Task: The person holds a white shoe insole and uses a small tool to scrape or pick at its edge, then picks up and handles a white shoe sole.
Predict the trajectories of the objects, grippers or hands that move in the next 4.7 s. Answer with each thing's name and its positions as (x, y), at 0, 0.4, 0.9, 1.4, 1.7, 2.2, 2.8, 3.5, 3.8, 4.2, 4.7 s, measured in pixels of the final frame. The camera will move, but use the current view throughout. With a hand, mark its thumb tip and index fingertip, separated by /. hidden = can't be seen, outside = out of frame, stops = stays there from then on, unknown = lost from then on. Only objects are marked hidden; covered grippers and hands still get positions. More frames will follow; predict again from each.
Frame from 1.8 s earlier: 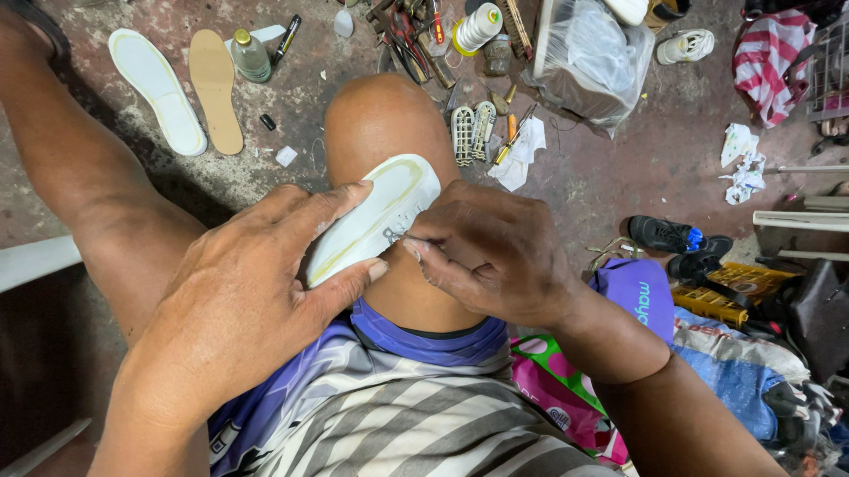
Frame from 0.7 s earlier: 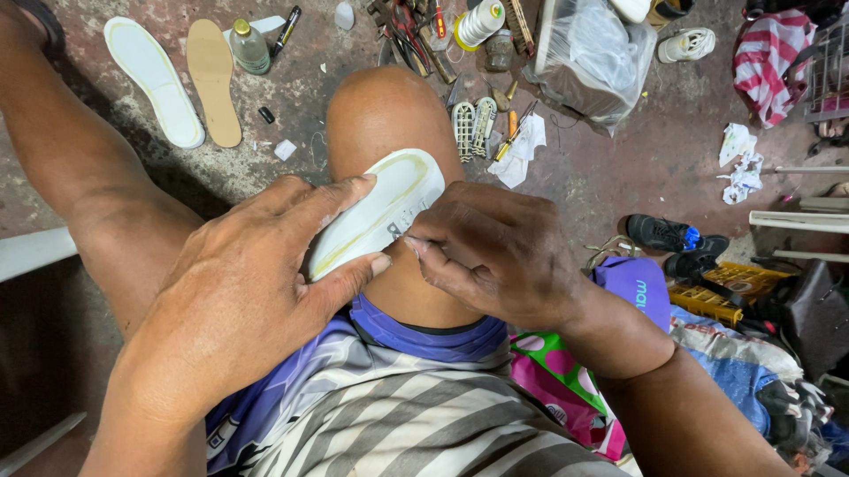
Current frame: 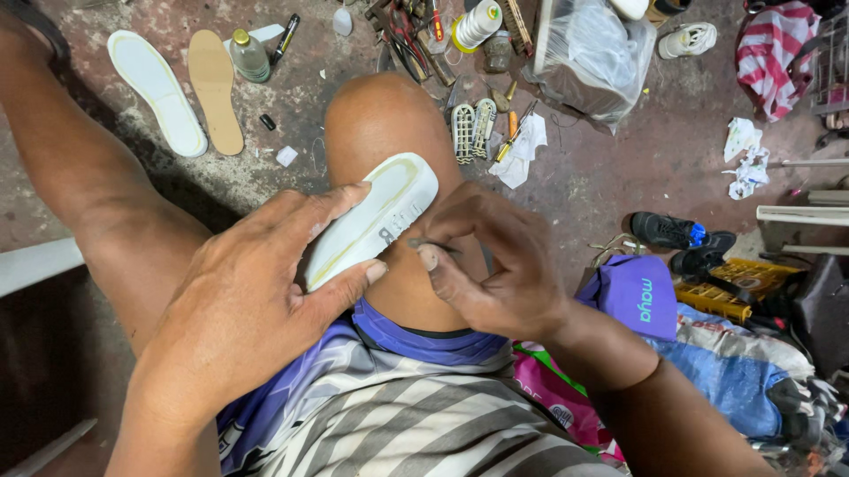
white shoe sole: (362, 228) (364, 233) (367, 230) (367, 234) (368, 236) (370, 236) (367, 234) (338, 252) (246, 340) (155, 313) (102, 259)
small dark scraping tool: (418, 244) (404, 242) (402, 237) (401, 235) (402, 234) (402, 234) (403, 237) (359, 137) (175, 230) (207, 242) (213, 181)
left hand: (366, 273)/(349, 194) (372, 270)/(343, 190) (375, 269)/(348, 191) (376, 272)/(348, 192) (376, 273)/(351, 194) (380, 273)/(351, 194) (376, 270)/(348, 194) (352, 297)/(288, 179) (108, 274)/(247, 212) outside/(70, 158) outside
right hand: (421, 247)/(434, 236) (405, 253)/(425, 247) (400, 249)/(419, 246) (408, 245)/(422, 236) (408, 241)/(421, 235) (408, 241)/(422, 235) (409, 249)/(423, 238) (379, 154)/(365, 152) (205, 238)/(202, 225) (231, 269)/(242, 264) (229, 210)/(237, 206)

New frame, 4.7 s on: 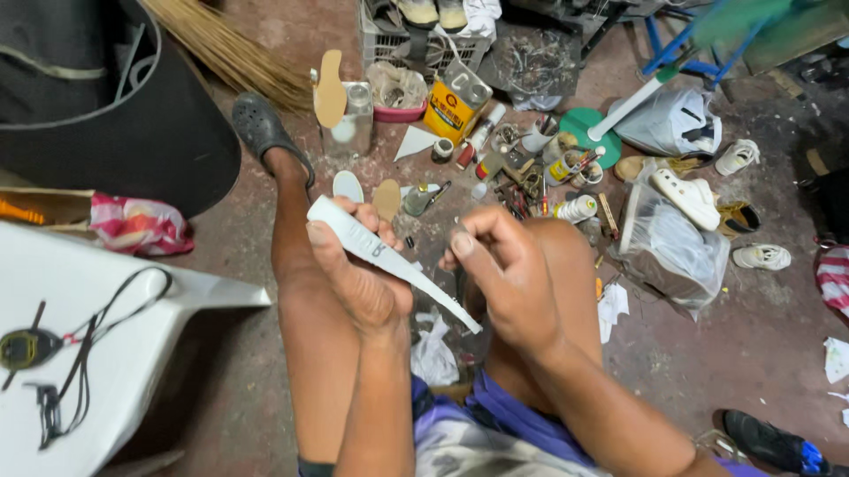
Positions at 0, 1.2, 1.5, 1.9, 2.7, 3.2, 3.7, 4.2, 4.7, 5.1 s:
white shoe sole: (385, 257) (368, 240) (370, 245) (368, 245) (359, 244) (362, 243) (363, 242) (365, 242) (374, 242) (398, 258)
small dark scraping tool: (458, 232) (403, 260) (390, 258) (381, 256) (373, 250) (374, 249) (377, 249) (378, 249) (393, 244) (408, 236)
left hand: (309, 235)/(349, 213) (289, 247)/(308, 225) (290, 263)/(310, 238) (294, 258)/(317, 232) (294, 260)/(313, 234) (297, 258)/(316, 234) (306, 255)/(318, 232) (309, 249)/(323, 228) (328, 230)/(346, 215) (333, 220)/(360, 211)
right hand: (461, 248)/(460, 249) (404, 272)/(410, 273) (398, 268)/(401, 269) (390, 267)/(393, 270) (382, 260)/(383, 264) (383, 260)/(384, 263) (384, 262)/(387, 264) (386, 262)/(389, 263) (400, 253)/(402, 246) (412, 245)/(416, 241)

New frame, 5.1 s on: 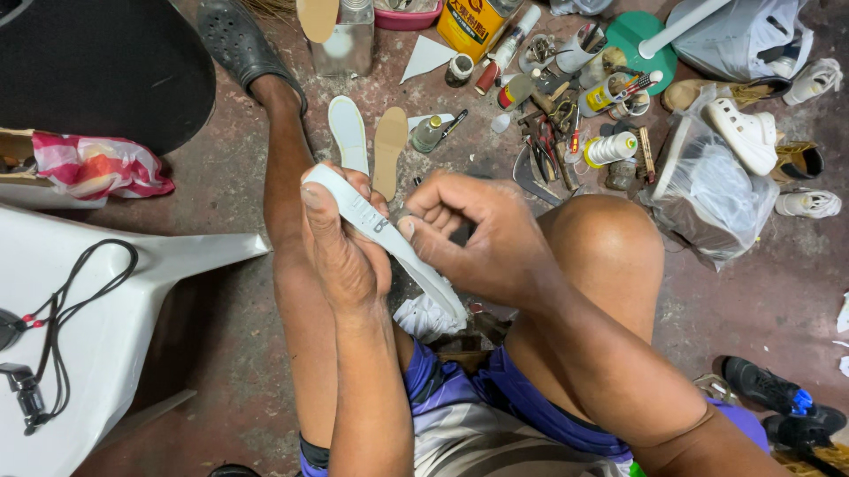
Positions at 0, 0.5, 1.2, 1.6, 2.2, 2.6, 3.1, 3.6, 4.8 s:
white shoe sole: (387, 240) (381, 234) (381, 235) (382, 236) (381, 235) (384, 239) (381, 238) (359, 227) (526, 282)
small dark scraping tool: (399, 216) (390, 221) (390, 222) (390, 222) (395, 217) (397, 217) (392, 216) (411, 213) (554, 234)
left hand: (301, 195)/(340, 177) (308, 190)/(342, 174) (313, 190)/(341, 173) (317, 190)/(342, 172) (325, 188)/(339, 166) (336, 186)/(340, 169) (323, 184)/(337, 167) (263, 206)/(307, 184) (536, 245)/(561, 213)
right hand: (404, 227)/(409, 222) (397, 236)/(397, 224) (397, 237)/(399, 225) (399, 237)/(401, 226) (401, 232)/(406, 221) (403, 233)/(407, 224) (402, 233)/(406, 226) (420, 221)/(427, 219) (563, 227)/(576, 216)

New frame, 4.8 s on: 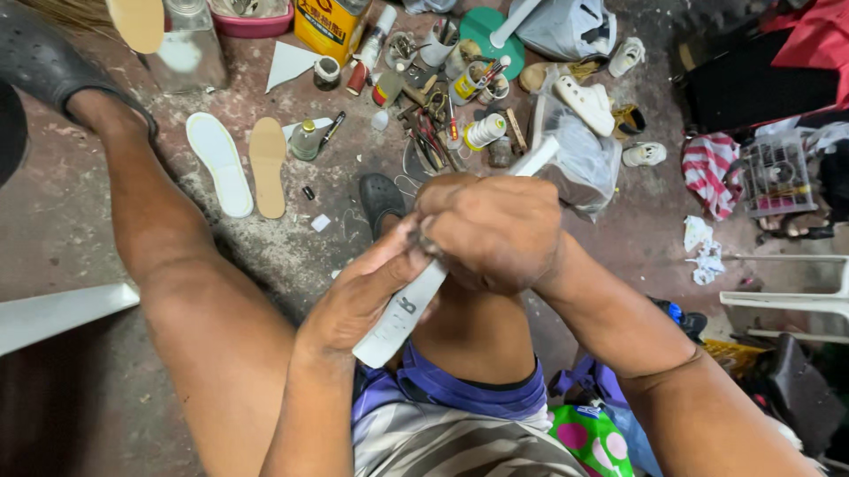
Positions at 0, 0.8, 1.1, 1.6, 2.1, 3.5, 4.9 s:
white shoe sole: (422, 285) (418, 244) (415, 238) stops
small dark scraping tool: (419, 238) (398, 307) (398, 306) (395, 305) (392, 305) (397, 305) (406, 303)
left hand: (419, 249)/(441, 212) (403, 263)/(425, 215) (397, 260)/(418, 215) (399, 259)/(420, 215) (399, 258)/(419, 216) (400, 258)/(422, 213) (403, 258)/(419, 208)
right hand: (426, 229)/(433, 218) (415, 316)/(417, 303) (413, 318)/(417, 303) (416, 315)/(409, 301) (416, 315)/(407, 301) (412, 312)/(411, 300) (416, 313)/(419, 303)

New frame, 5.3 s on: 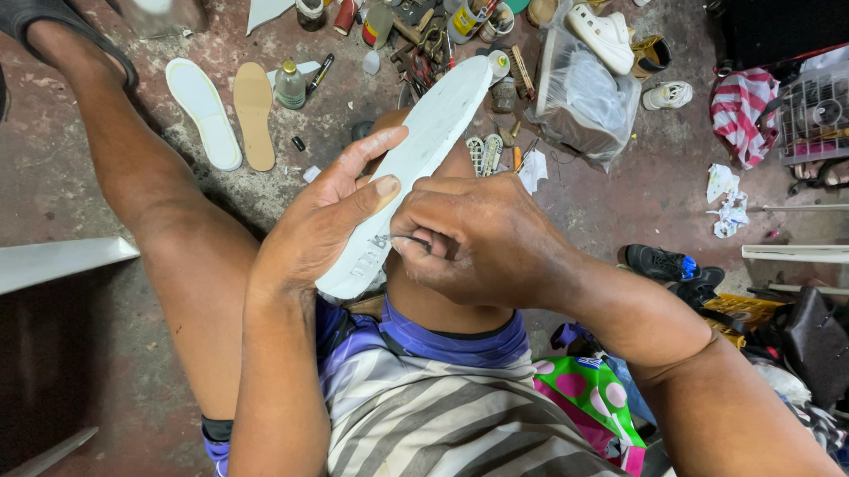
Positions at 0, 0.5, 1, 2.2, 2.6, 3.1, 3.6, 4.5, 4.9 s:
white shoe sole: (410, 167) (409, 164) (409, 164) (398, 152) (391, 143) (385, 136) (383, 136) (402, 158) (401, 159)
small dark scraping tool: (395, 237) (398, 236) (401, 237) (401, 226) (403, 220) (407, 218) (407, 218) (400, 232) (391, 233)
left hand: (389, 185)/(409, 133) (389, 182)/(407, 131) (392, 183)/(406, 130) (380, 176)/(383, 120) (380, 173)/(367, 116) (378, 168)/(357, 106) (375, 169)/(355, 108) (381, 188)/(387, 132) (378, 185)/(390, 129)
right hand: (412, 248)/(412, 239) (408, 246)/(411, 238) (405, 246)/(413, 238) (405, 239)/(408, 223) (407, 237)/(410, 235) (404, 233)/(407, 235) (404, 232)/(408, 234) (409, 243)/(403, 227) (392, 249)/(397, 233)

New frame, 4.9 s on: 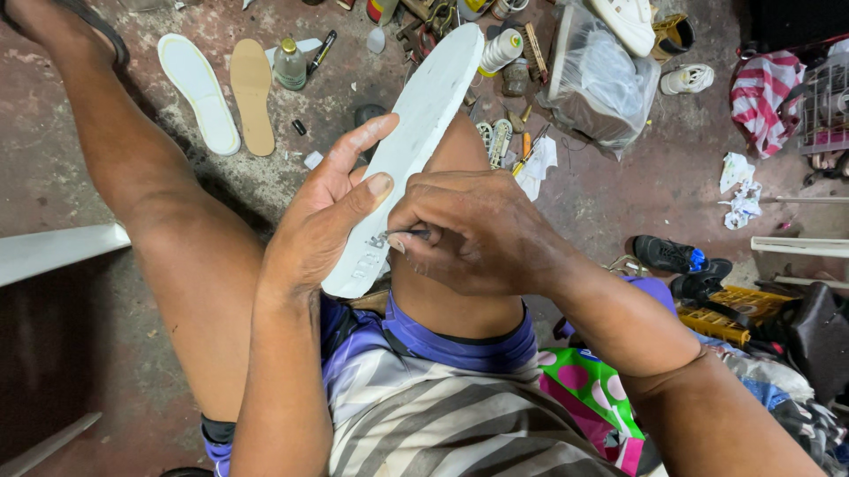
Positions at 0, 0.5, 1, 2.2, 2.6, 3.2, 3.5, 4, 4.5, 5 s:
white shoe sole: (407, 154) (407, 155) (409, 155) (409, 154) (407, 156) (408, 155) (406, 154) (397, 140) (312, 108) (246, 105)
small dark scraping tool: (397, 233) (392, 233) (394, 235) (396, 229) (394, 230) (394, 233) (394, 232) (388, 215) (379, 213) (366, 217)
left hand: (382, 183)/(395, 121) (383, 183)/(396, 121) (388, 183)/(397, 119) (391, 182)/(394, 122) (391, 184)/(394, 121) (390, 186)/(393, 123) (387, 185)/(393, 122) (372, 178)/(383, 114) (300, 152)/(276, 60) (253, 181)/(227, 88)
right hand: (397, 250)/(403, 234) (394, 249)/(403, 232) (397, 248)/(409, 235) (400, 245)/(412, 234) (397, 245)/(408, 234) (398, 247)/(416, 239) (402, 246)/(418, 236) (395, 229)/(402, 218) (382, 229)/(382, 225) (367, 230)/(364, 223)

